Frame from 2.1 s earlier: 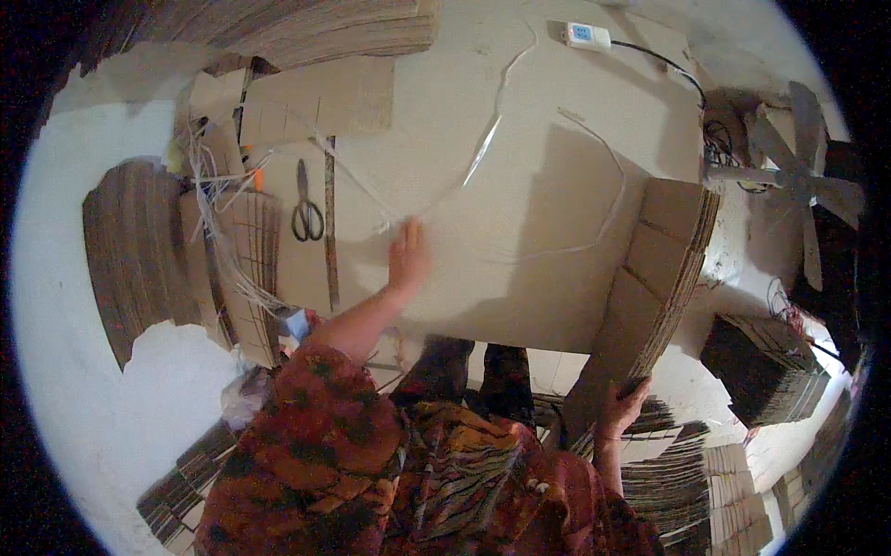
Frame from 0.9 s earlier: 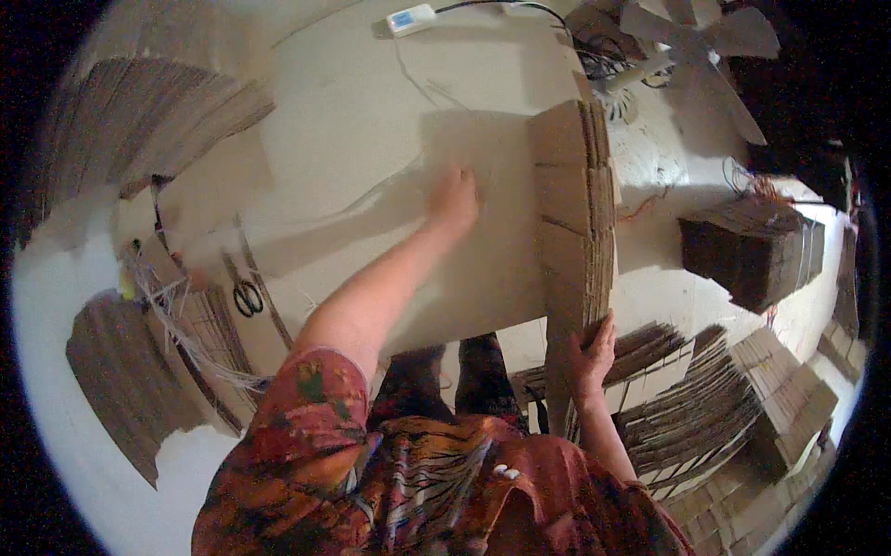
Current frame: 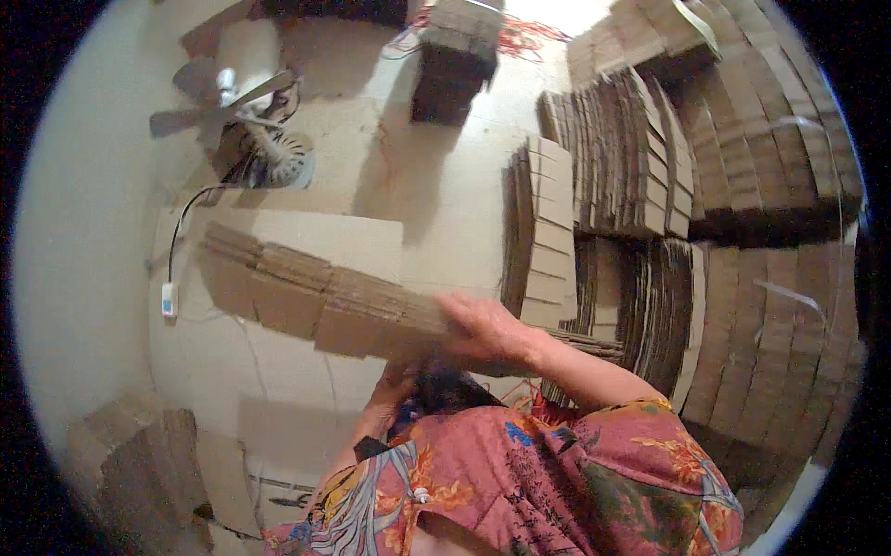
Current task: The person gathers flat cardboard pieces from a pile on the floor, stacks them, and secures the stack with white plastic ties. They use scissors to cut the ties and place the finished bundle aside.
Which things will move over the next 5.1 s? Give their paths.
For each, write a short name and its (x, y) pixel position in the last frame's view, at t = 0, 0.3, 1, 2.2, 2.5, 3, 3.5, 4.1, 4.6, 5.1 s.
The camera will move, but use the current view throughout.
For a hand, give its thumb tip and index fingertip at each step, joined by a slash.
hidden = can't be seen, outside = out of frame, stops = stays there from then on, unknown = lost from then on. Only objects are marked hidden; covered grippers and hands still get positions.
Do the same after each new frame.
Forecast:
thin stack of flat cardboard pieces: (365, 314) (420, 327) (566, 259) (544, 206) (541, 214) (544, 215) (545, 212) (555, 217) hidden hidden
left hand: (413, 379)/(412, 361) (448, 388)/(450, 372) (556, 313)/(549, 319) (531, 214)/(518, 217) (505, 220)/(497, 231) (502, 217)/(505, 229) (501, 217)/(500, 225) (497, 210)/(499, 228) (504, 207)/(511, 222) (513, 204)/(521, 217)
right hand: (451, 340)/(438, 293) (510, 362)/(499, 310) (608, 294)/(607, 275) (563, 227)/(579, 223) (558, 231)/(577, 231) (557, 231)/(575, 229) (563, 229)/(577, 227) (568, 233)/(578, 229) (576, 233)/(578, 234) (586, 248)/(587, 243)

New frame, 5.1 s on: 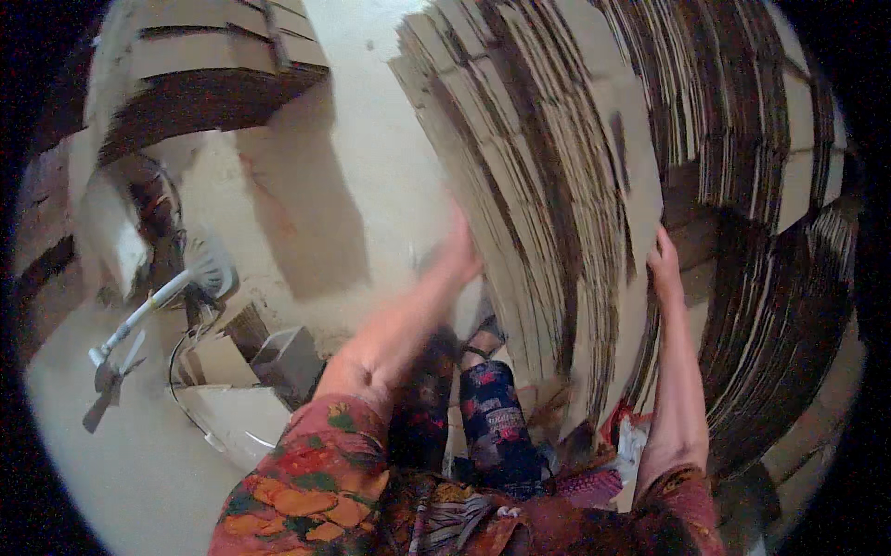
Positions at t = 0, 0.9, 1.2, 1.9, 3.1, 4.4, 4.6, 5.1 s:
thick stack of flat cardboard pieces: (550, 208) hidden hidden outside (331, 546) outside outside outside
left hand: (458, 200)/(496, 197) outside outside outside (359, 538)/(363, 520) outside outside outside

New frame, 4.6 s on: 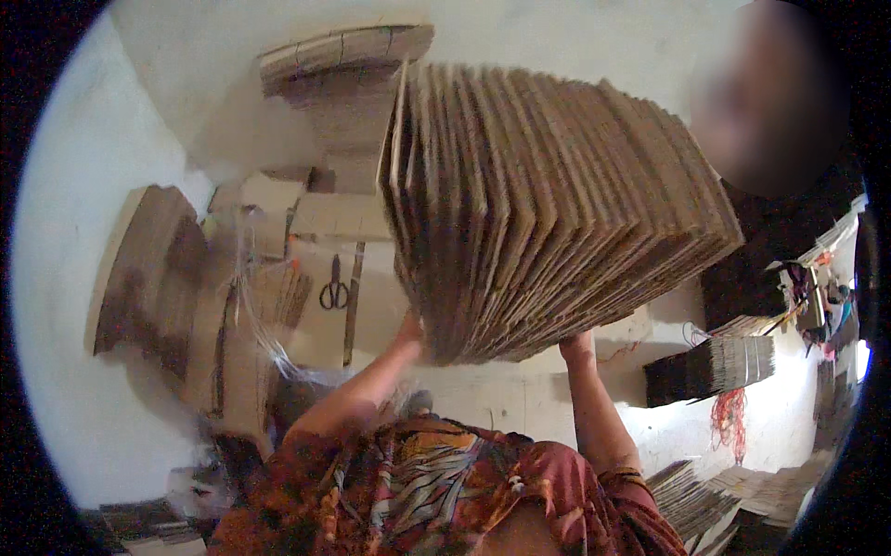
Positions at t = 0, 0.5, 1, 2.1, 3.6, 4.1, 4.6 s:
thick stack of flat cardboard pieces: (543, 215) (610, 252) (568, 263) (477, 319) (464, 307) (464, 305) (462, 299)
left hand: (433, 304)/(443, 292) (488, 302)/(468, 258) (468, 280)/(506, 287) (444, 310)/(428, 300) (491, 400)/(510, 374) (444, 270)/(436, 244) (420, 238)/(416, 218)
right hand: (576, 309)/(568, 295) (593, 348)/(601, 330) (636, 301)/(621, 295) (505, 329)/(517, 327) (507, 315)/(515, 316) stops

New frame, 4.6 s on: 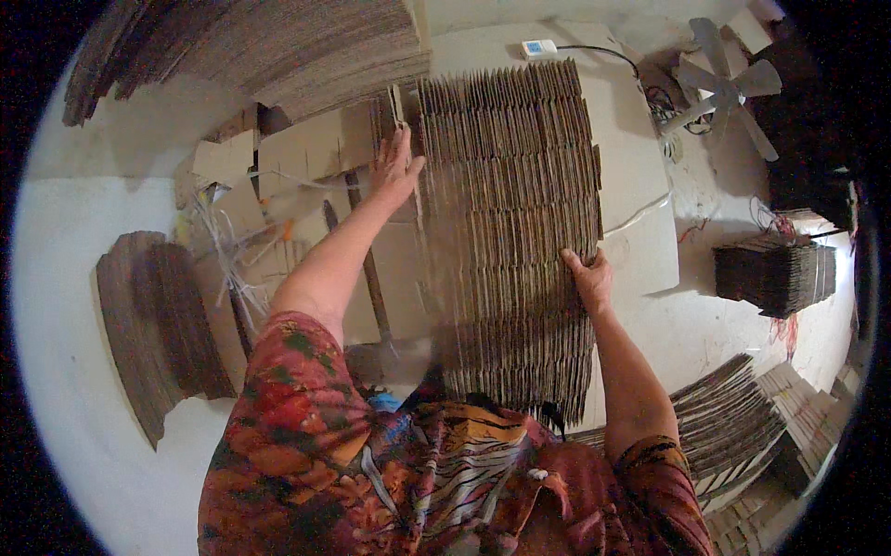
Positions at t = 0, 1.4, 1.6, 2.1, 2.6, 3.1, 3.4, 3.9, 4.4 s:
left hand: (422, 157)/(407, 128) (440, 159)/(440, 130) (446, 157)/(438, 130) (453, 159)/(455, 125) (465, 155)/(473, 119) (476, 154)/(470, 116) (480, 154)/(479, 121) (495, 150)/(502, 117) (511, 146)/(513, 110)

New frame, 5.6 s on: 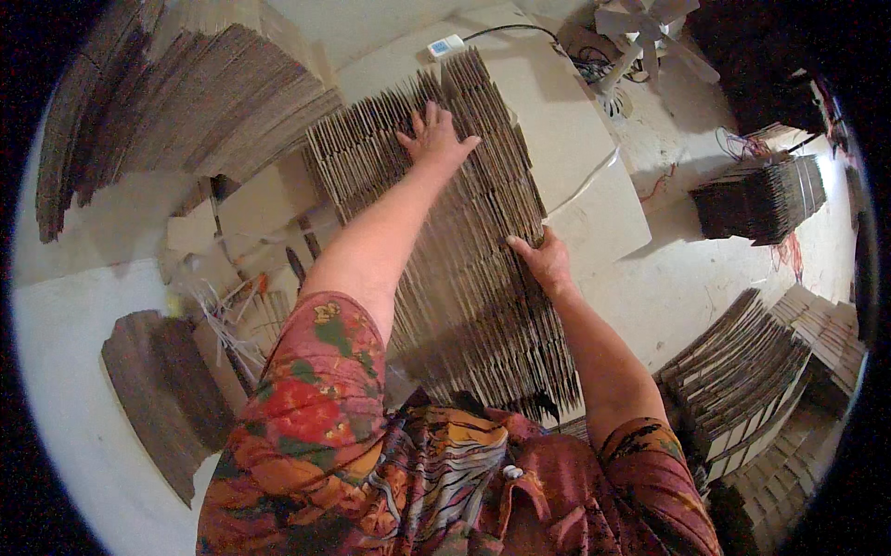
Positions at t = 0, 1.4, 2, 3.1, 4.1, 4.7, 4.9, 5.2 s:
thick stack of flat cardboard pieces: (448, 243) (440, 252) (434, 256) (425, 234) (419, 230) (419, 241) (409, 234) (417, 215)
small batch of flat cardboard pieces: hidden (540, 206) (581, 191) stops
left hand: (470, 141)/(445, 112) (477, 155)/(455, 119) (467, 159)/(443, 122) (397, 246)/(390, 235) (395, 245)/(384, 240) (461, 195)/(446, 158) (486, 203)/(486, 183) (488, 199)/(485, 185)
right hand: (513, 241)/(534, 235) (551, 249)/(565, 222) (505, 237)/(530, 209) (485, 220)/(498, 223) (486, 233)/(496, 221) (472, 245)/(493, 219) (472, 249)/(491, 220) (505, 178)/(514, 186)

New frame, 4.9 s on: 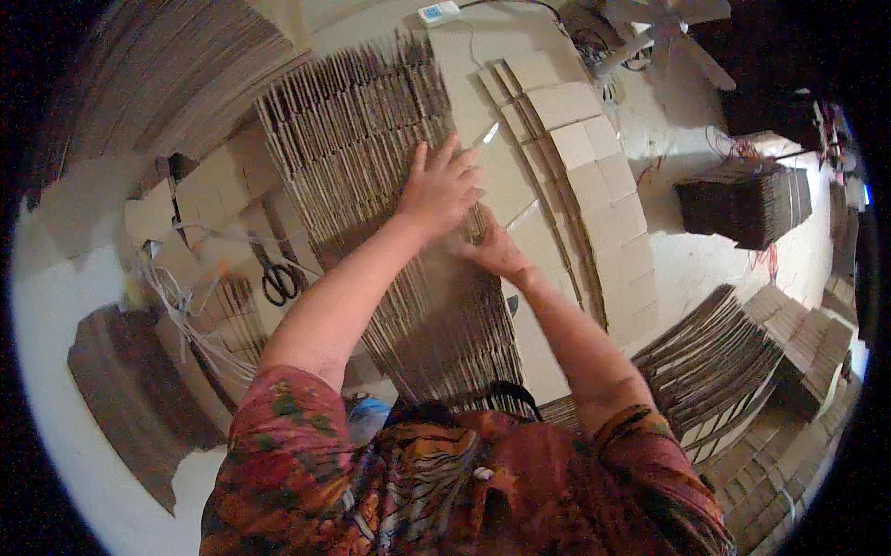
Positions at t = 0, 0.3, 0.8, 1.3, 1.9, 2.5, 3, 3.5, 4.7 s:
thick stack of flat cardboard pieces: (390, 229) (392, 217) (403, 199) (408, 212) (407, 231) (416, 224) stops
white plastic tie: (489, 135) (489, 135) (491, 133) (506, 173) (392, 164) (375, 244) (340, 245) (383, 232) (324, 247)
left hand: (478, 192)/(478, 169) (480, 187)/(476, 171) (474, 193)/(474, 175) (473, 192)/(470, 173) (481, 198)/(484, 164) (368, 268)/(369, 260) (345, 230)/(342, 222) (371, 256)/(374, 253) (270, 247)/(282, 253)
right hand: (457, 242)/(478, 208) (495, 161)/(502, 170) (484, 133)/(480, 137) (497, 197)/(493, 204) (450, 195)/(444, 198) (350, 256)/(340, 256) (351, 246)/(339, 247) (355, 243)/(339, 243) (350, 243)/(341, 236)

